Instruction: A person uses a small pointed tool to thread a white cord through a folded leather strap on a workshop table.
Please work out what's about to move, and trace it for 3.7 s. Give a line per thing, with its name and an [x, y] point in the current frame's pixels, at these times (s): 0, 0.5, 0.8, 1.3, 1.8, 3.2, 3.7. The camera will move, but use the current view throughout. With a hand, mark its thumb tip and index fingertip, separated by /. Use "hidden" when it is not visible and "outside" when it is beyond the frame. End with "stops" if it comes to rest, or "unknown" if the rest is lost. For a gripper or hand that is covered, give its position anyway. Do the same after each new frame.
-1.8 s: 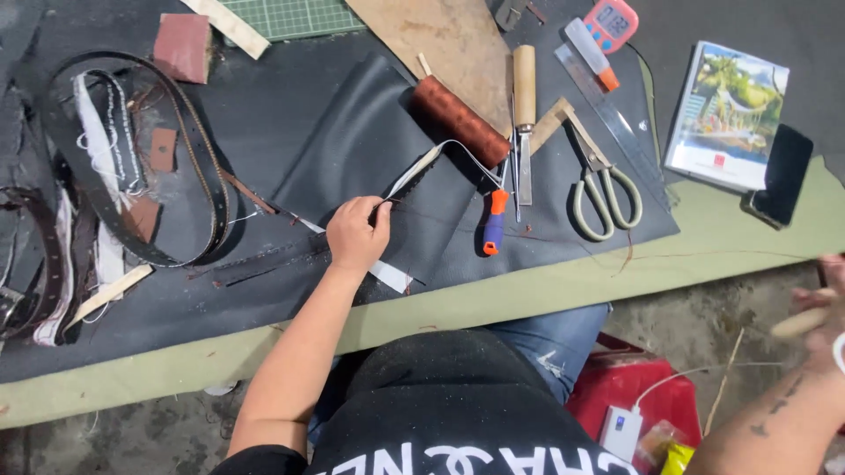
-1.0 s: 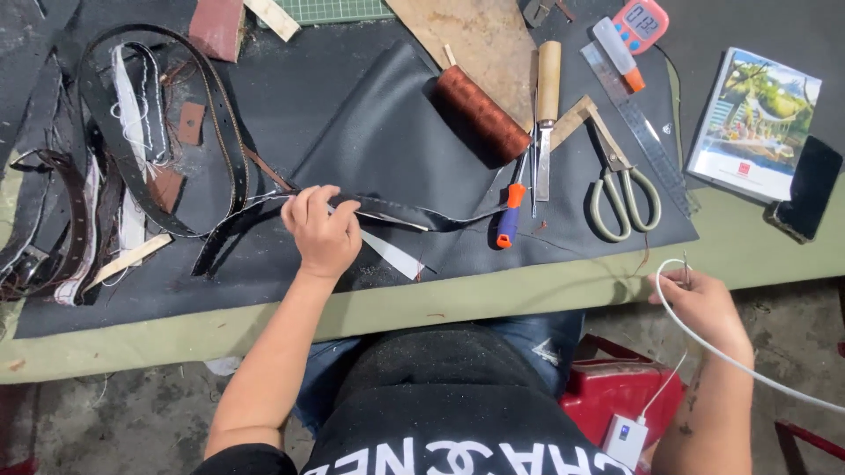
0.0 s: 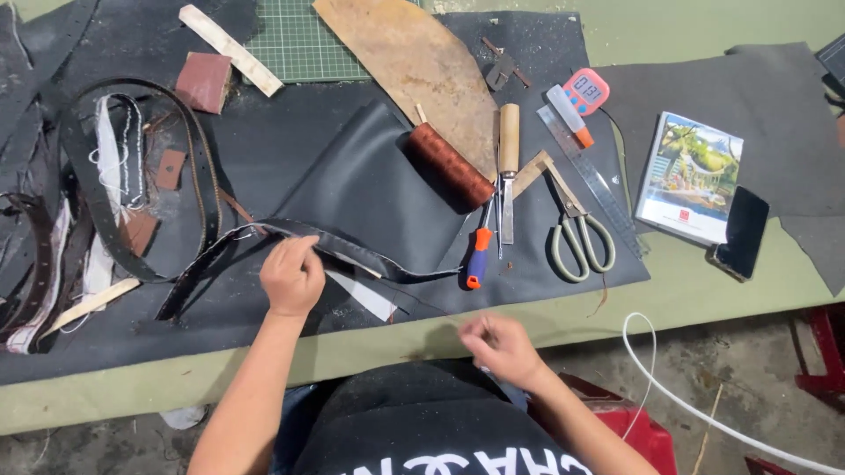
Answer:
black leather strap with white lining: [314, 237] [331, 225] [461, 232] [487, 227] [451, 241] [449, 231] [451, 229]
wooden-handled awl: [486, 336] [476, 271] [527, 253] hidden hidden hidden hidden
long brown thread: [416, 301] [435, 315] [447, 324] stops
left hand: [305, 247]/[316, 242] [325, 221]/[322, 223] [430, 253]/[453, 232] [470, 245]/[489, 230] [351, 259]/[355, 240] [394, 217]/[399, 221] [407, 223]/[394, 220]
right hand: [463, 339]/[469, 346] [448, 268]/[453, 226] [500, 241]/[566, 195] [479, 240]/[486, 219] [476, 242]/[485, 235] [468, 238]/[477, 229] [470, 238]/[478, 229]

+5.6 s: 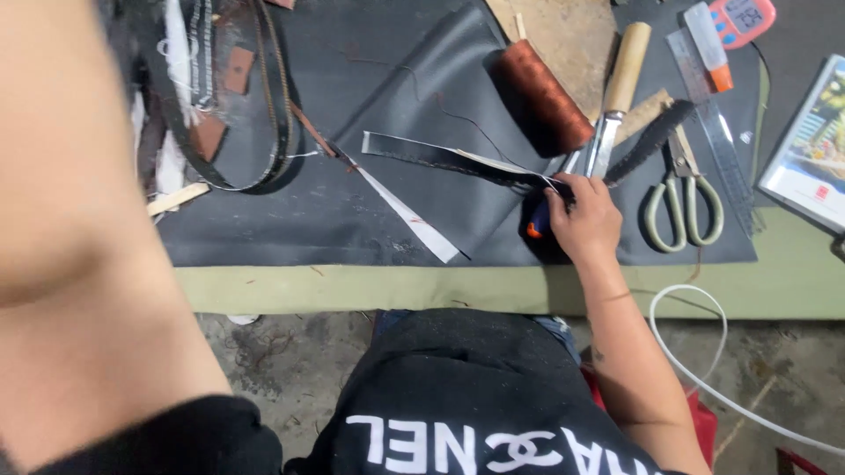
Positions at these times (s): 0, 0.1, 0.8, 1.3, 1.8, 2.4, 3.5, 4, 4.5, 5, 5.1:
wooden-handled awl: hidden hidden hidden hidden hidden [628, 217] [535, 215] stops
right hand: [548, 193]/[558, 179] [544, 192]/[555, 178] [546, 195]/[560, 178] [545, 199]/[557, 182] [546, 198]/[557, 182] [610, 216]/[620, 202] [538, 223]/[536, 197] [541, 222]/[538, 196] [540, 223]/[538, 196] [534, 222]/[534, 196] [532, 221]/[531, 195]

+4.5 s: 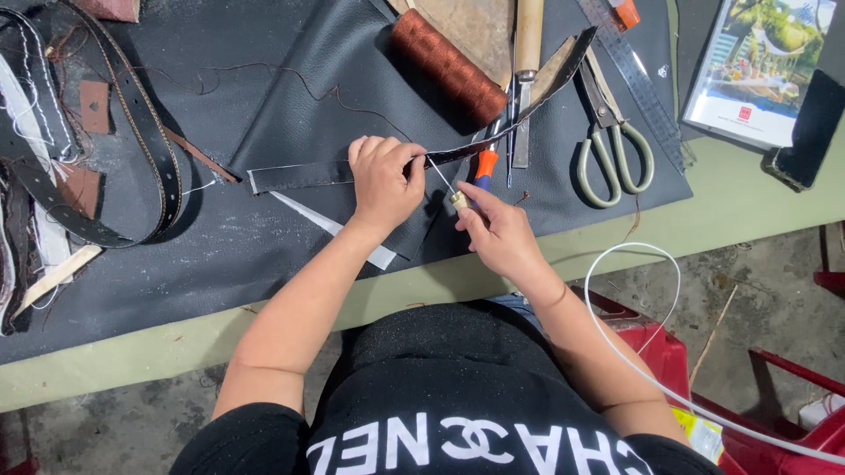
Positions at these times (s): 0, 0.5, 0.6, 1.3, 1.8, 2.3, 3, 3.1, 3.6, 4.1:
wooden-handled awl: [459, 202] [460, 199] [458, 198] [464, 194] [466, 197] [450, 188] [444, 194] [442, 195] [453, 196] [458, 194]
right hand: [466, 211]/[459, 183] [463, 210]/[458, 182] [461, 209]/[455, 181] [468, 203]/[461, 177] [471, 207]/[464, 179] [461, 208]/[449, 182] [449, 208]/[437, 184] [445, 208]/[435, 184] [457, 201]/[448, 177] [460, 203]/[449, 177]

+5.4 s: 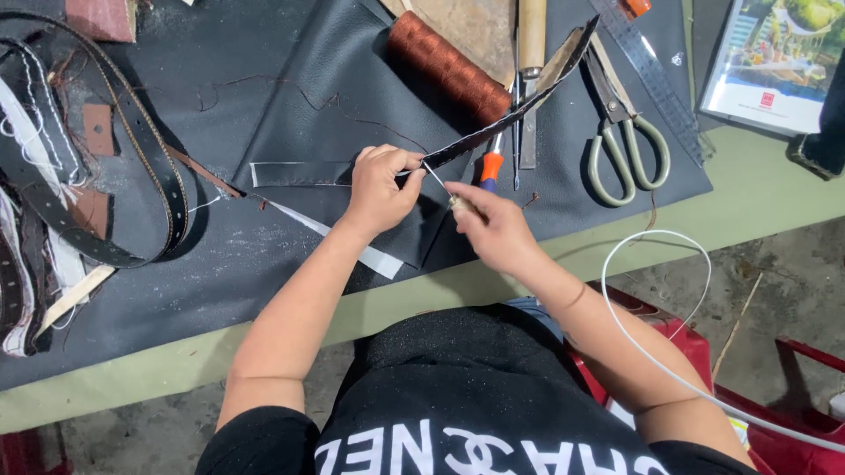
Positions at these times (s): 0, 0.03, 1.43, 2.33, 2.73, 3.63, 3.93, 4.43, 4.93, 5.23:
black leather strap with white lining: [434, 158] [433, 159] [438, 157] [439, 189] [432, 186] [427, 172] stops
wooden-handled awl: [457, 205] [457, 204] [454, 193] [455, 212] [448, 215] [440, 197] [434, 201] [432, 198] [440, 206] [441, 206]
left hand: [422, 171]/[418, 173] [422, 170]/[418, 173] [426, 171]/[420, 173] [412, 181]/[434, 175] [415, 178]/[425, 181] [382, 152]/[389, 158] [394, 155]/[395, 157] [390, 139]/[388, 151] stops
right hand: [460, 211]/[449, 185] [462, 209]/[449, 183] [453, 189]/[440, 162] [449, 223]/[447, 198] [445, 224]/[440, 199] [428, 196]/[423, 182] [426, 190]/[420, 178] [428, 202]/[429, 180] [432, 210]/[431, 179] [435, 212]/[433, 179]

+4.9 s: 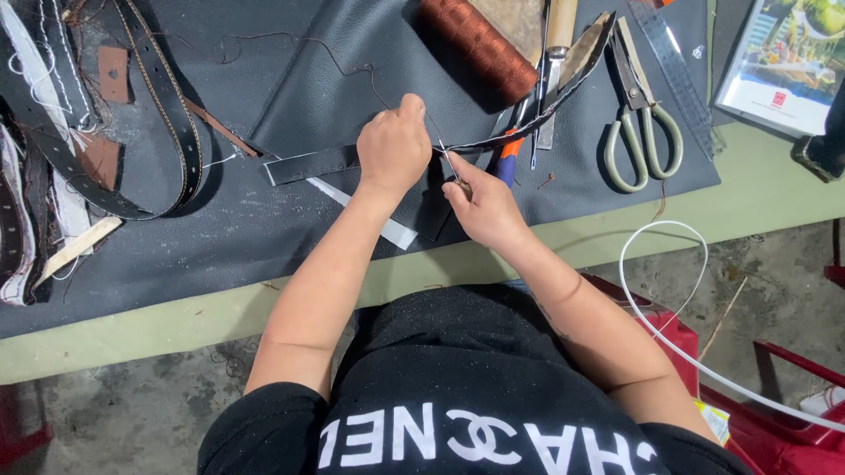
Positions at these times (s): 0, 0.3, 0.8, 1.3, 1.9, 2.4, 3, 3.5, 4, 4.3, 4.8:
wooden-handled awl: [459, 181] [460, 182] [461, 182] [467, 204] [468, 203] [469, 203] [465, 196] [460, 180] stops
left hand: [417, 108]/[413, 120] [415, 107]/[415, 119] [419, 134]/[422, 136] [428, 129]/[445, 117] [433, 140]/[441, 140] [430, 131]/[437, 129] [440, 146]/[438, 142] [438, 134]/[436, 140] stops
right hand: [451, 185]/[451, 154] [453, 187]/[453, 154] [447, 185]/[448, 150] [454, 178]/[448, 154] [455, 179]/[446, 156] [455, 177]/[449, 152] [453, 167]/[447, 146] [448, 172]/[449, 143] [448, 173]/[451, 143] [446, 174]/[449, 143] [448, 182]/[450, 149]

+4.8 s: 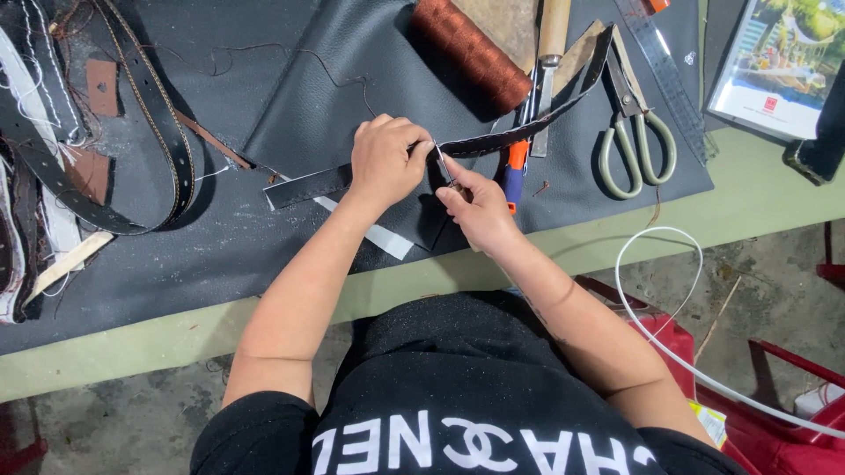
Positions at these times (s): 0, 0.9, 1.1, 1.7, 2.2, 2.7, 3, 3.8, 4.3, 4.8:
wooden-handled awl: [457, 189] [469, 213] [470, 212] [470, 212] [471, 189] [472, 191] [471, 190] [475, 218] [470, 187] [482, 221]
left hand: [428, 142]/[429, 147] [436, 149]/[426, 152] [433, 148]/[429, 155] [430, 148]/[429, 159] [434, 149]/[428, 153] [432, 149]/[430, 151] [434, 151]/[431, 153] [433, 153]/[435, 159] [431, 154]/[432, 159] [430, 153]/[430, 166]
right hand: [443, 191]/[444, 159] [455, 192]/[452, 160] [456, 191]/[452, 161] [455, 194]/[453, 161] [459, 194]/[460, 162] [462, 194]/[460, 164] [461, 195]/[459, 165] [465, 200]/[456, 174] [471, 194]/[461, 169] [476, 204]/[461, 182]

